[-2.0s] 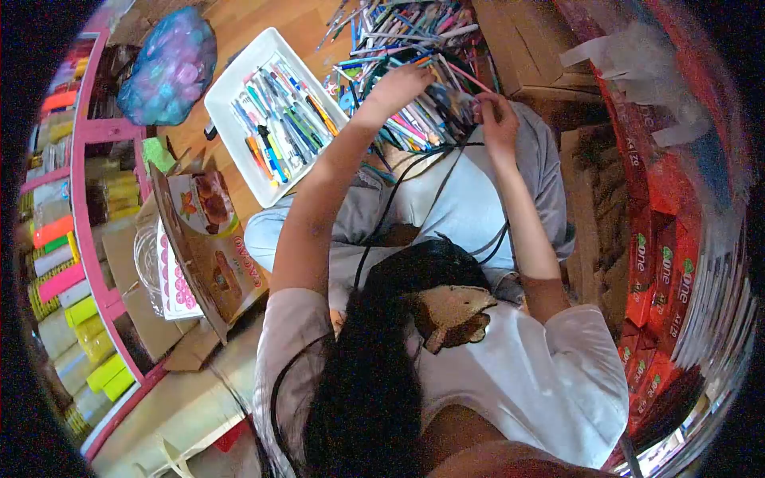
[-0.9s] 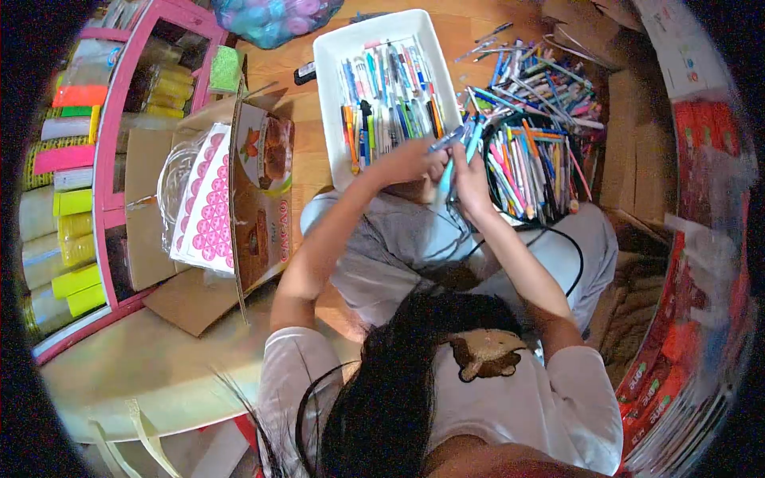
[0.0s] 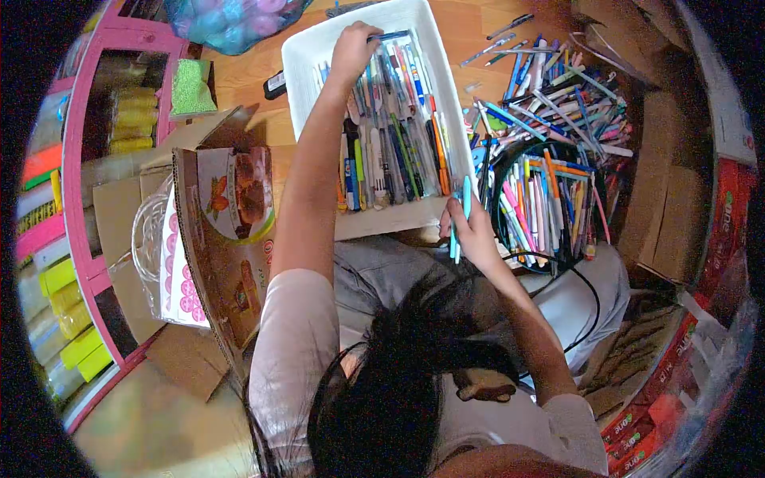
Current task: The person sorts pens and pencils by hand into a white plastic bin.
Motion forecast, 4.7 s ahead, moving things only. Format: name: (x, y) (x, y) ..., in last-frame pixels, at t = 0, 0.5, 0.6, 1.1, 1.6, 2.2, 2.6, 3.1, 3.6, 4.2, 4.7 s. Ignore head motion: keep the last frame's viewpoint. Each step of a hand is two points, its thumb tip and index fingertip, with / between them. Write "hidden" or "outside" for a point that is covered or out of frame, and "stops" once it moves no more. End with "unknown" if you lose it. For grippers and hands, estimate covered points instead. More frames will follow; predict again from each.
teal pen: (454, 233) (452, 226) (453, 228) (360, 40) (368, 42) (374, 46) stops
white and blue pen: (459, 239) (467, 245) (468, 247) (457, 242) (459, 233) (456, 244) (445, 233) (427, 142) hidden hidden hidden
pen with light blue cap: (467, 201) (482, 200) (482, 200) (474, 199) (472, 202) (469, 201) (473, 218) (497, 212) (485, 222) (438, 175) (418, 172)
left hand: (378, 38)/(379, 30) (454, 201)/(456, 196) (455, 207)/(458, 203) (379, 38)/(382, 29) (376, 51)/(395, 32) (433, 192)/(434, 185) (426, 194)/(429, 193) (434, 130)/(424, 122) (463, 189)/(459, 184) (432, 162)/(427, 162) (435, 153)/(423, 145)
right hand: (454, 200)/(447, 200) (462, 207)/(447, 201) (461, 207)/(446, 201) (460, 201)/(454, 211) (459, 200)/(452, 209) (456, 206)/(444, 210) (456, 225)/(445, 225) (483, 216)/(472, 226) (492, 217)/(465, 221) (483, 219)/(471, 226) (472, 209)/(464, 210)

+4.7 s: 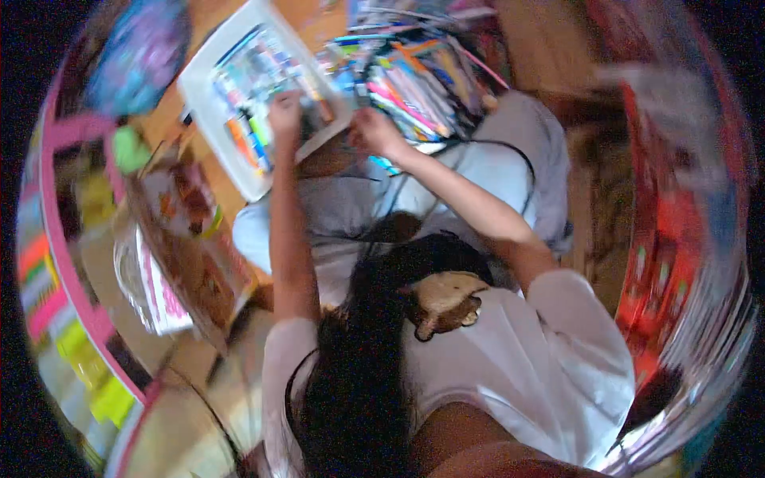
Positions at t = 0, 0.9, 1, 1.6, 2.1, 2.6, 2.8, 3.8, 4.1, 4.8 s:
pink pen with round charm: hidden hidden hidden hidden hidden (468, 83) (474, 92) (482, 103) (485, 88) (491, 86)
left hand: (302, 92)/(295, 93) (296, 90)/(298, 100) (297, 88)/(294, 101) (307, 83)/(292, 87) (308, 83)/(292, 86) (303, 130)/(302, 125) (305, 141)/(309, 135) (381, 115)/(387, 110) (410, 69)/(390, 75) (438, 88)/(397, 73)
right hand: (351, 117)/(351, 124) (343, 124)/(341, 123) (345, 127)/(342, 126) (342, 125)/(339, 123) (352, 121)/(352, 129) (458, 81)/(467, 72) (457, 78)/(471, 72) (483, 99)/(469, 98) (486, 94)/(473, 90) (495, 90)/(481, 87)

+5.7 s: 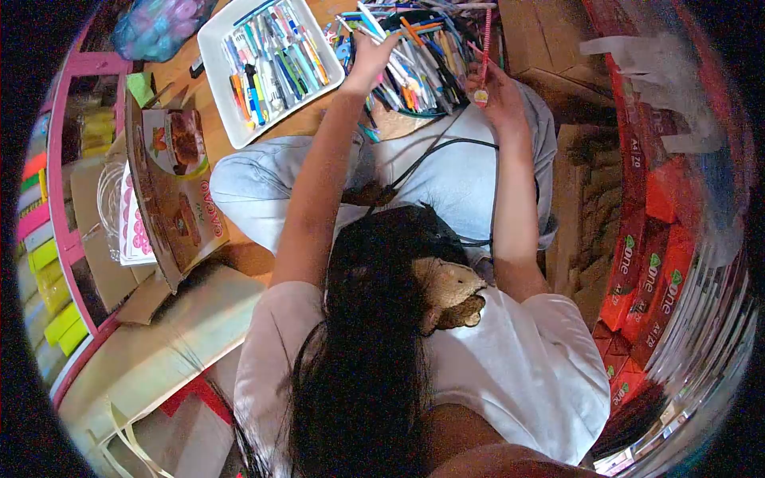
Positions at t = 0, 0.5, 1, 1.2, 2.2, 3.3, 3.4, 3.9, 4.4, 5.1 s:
pink pen with round charm: (485, 54) (459, 48) (298, 52) (304, 61) hidden hidden hidden hidden hidden hidden
pale pink pen with yellow figure topper: (380, 42) (297, 62) (236, 90) (238, 90) (233, 85) (240, 85) (239, 86) (246, 89) stops
white pen with pink pattern: hidden hidden hidden hidden (182, 67) (246, 56) (227, 61) hidden hidden hidden
pink and orange pen: hidden hidden hidden hidden (218, 61) (218, 69) (218, 68) (242, 61) (260, 54) (287, 75)
left hand: (398, 37)/(377, 29) (293, 34)/(299, 38) (234, 67)/(236, 66) (235, 68)/(234, 68) (232, 64)/(237, 63) (231, 67)/(234, 60) (232, 65)/(235, 58) (249, 66)/(252, 52) (251, 64)/(251, 57) (241, 67)/(238, 62)
right hand: (491, 60)/(479, 55) (462, 56)/(452, 55) (294, 57)/(304, 56) (302, 63)/(311, 59) (227, 54)/(239, 47) (287, 66)/(297, 59) (265, 57)/(279, 51) (249, 57)/(260, 56) (264, 40)/(271, 43) (279, 59)/(291, 50)

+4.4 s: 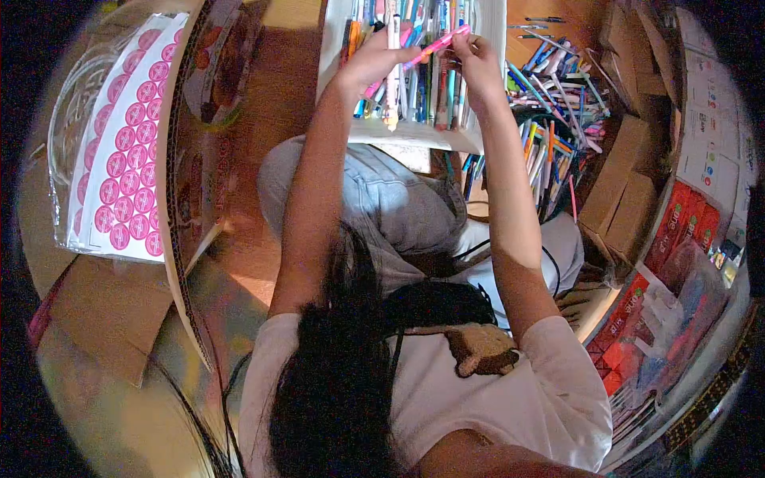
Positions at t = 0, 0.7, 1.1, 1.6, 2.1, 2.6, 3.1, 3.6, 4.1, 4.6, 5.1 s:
pale pink pen with yellow figure topper: (392, 74) (385, 69) (390, 63) (387, 70) (383, 70) (391, 63) (383, 63) (390, 60) (405, 60) (406, 86) (406, 92)
pink and orange pen: (438, 45) (429, 86) (430, 75) stops
gray pen: hidden (400, 77) (405, 73) (423, 66) (421, 83) hidden hidden hidden hidden hidden hidden
white pen: hidden hidden hidden hidden hidden hidden hidden hidden (380, 98) (369, 94) (391, 83)
hot pink pen: (373, 87) (371, 84) (370, 82) (371, 80) (373, 78) (374, 75) (374, 73) (375, 71) (375, 69) (364, 58) (373, 62)
left hand: (420, 48)/(414, 32) (405, 39)/(389, 19) (407, 35)/(407, 26) (408, 31)/(402, 41) (400, 30)/(396, 37) (411, 27)/(410, 20) (391, 30)/(387, 25) (396, 28)/(388, 20) (388, 18)/(387, 36) (369, 13)/(381, 32) (366, 15)/(386, 24)
right hand: (454, 34)/(450, 40) (431, 57)/(449, 59) (403, 65)/(409, 67) (425, 81)/(427, 83) (422, 88)/(437, 88) (399, 61)/(403, 70) (416, 74)/(435, 68) (408, 63)/(422, 60) (408, 91)/(419, 84) (399, 97)/(421, 81) (387, 71)/(402, 65)

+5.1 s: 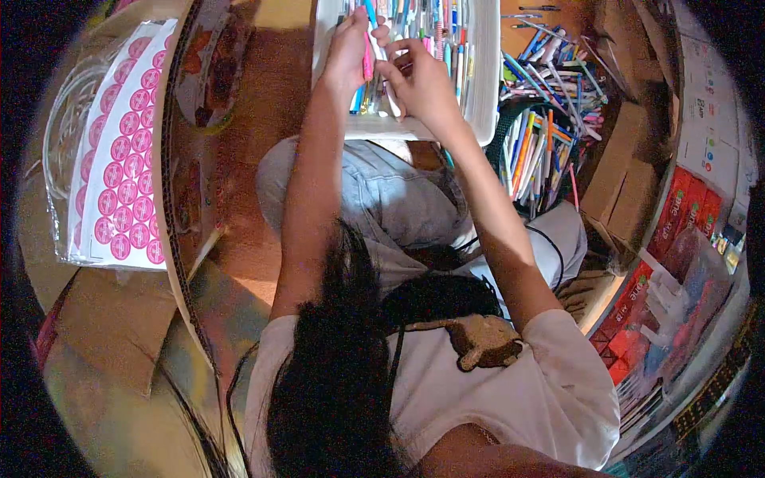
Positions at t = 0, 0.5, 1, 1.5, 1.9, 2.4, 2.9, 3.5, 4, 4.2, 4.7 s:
sky blue pen: (372, 19) (364, 49) (362, 48) (363, 44) (375, 52) (375, 58) (379, 61) hidden hidden hidden hidden
hot pink pen: (367, 57) (357, 56) (355, 57) (355, 52) (367, 45) (353, 50) (365, 68) (378, 78) stops
left hand: (358, 10)/(378, 18) (342, 12)/(352, 12) (339, 14)/(349, 15) (346, 9)/(357, 8) (370, 16)/(371, 6) (358, 20)/(358, 11) (381, 55)/(359, 43) (393, 53)/(378, 49) (529, 173)/(518, 153) (521, 171)/(519, 147) (542, 176)/(532, 162)
right hand: (382, 66)/(396, 59) (401, 66)/(400, 58) (385, 70)/(397, 66) (378, 66)/(389, 62) (371, 55)/(380, 58) (369, 83)/(387, 76) (466, 124)/(469, 125) (565, 184)/(557, 180) (542, 189)/(559, 185) (535, 184)/(553, 181) (547, 189)/(540, 182)

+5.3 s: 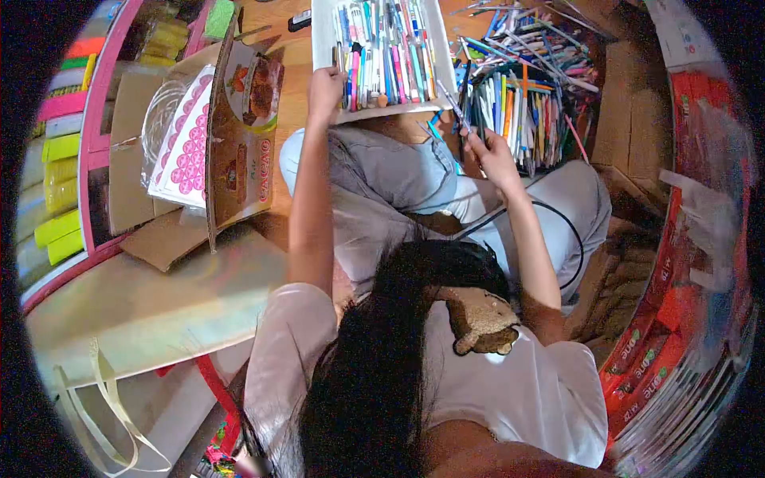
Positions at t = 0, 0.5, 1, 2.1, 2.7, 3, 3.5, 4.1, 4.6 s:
black pen: (479, 119) (460, 106) (415, 85) (364, 74) (370, 71) (370, 71) (370, 71) (370, 71) hidden
slim silver-blue pen: (453, 105) (439, 99) (404, 103) hidden hidden hidden hidden hidden hidden
bunch of white pens: hidden hidden hidden hidden (470, 86) (495, 107) (499, 119) (479, 109) (455, 89)
left hand: (348, 72)/(342, 75) (351, 76)/(340, 78) (359, 73)/(355, 73) (357, 79)/(349, 77) (369, 79)/(366, 75) (367, 65)/(360, 68) (420, 88)/(420, 88) (424, 78)/(416, 85) (419, 73)/(406, 78)
right hand: (470, 135)/(462, 135) (450, 126)/(442, 128) (407, 104)/(404, 106) (362, 77)/(379, 72) (468, 99)/(479, 103) (483, 132)/(500, 138) (505, 142)/(510, 140) (478, 132)/(476, 132) (455, 99)/(455, 107)

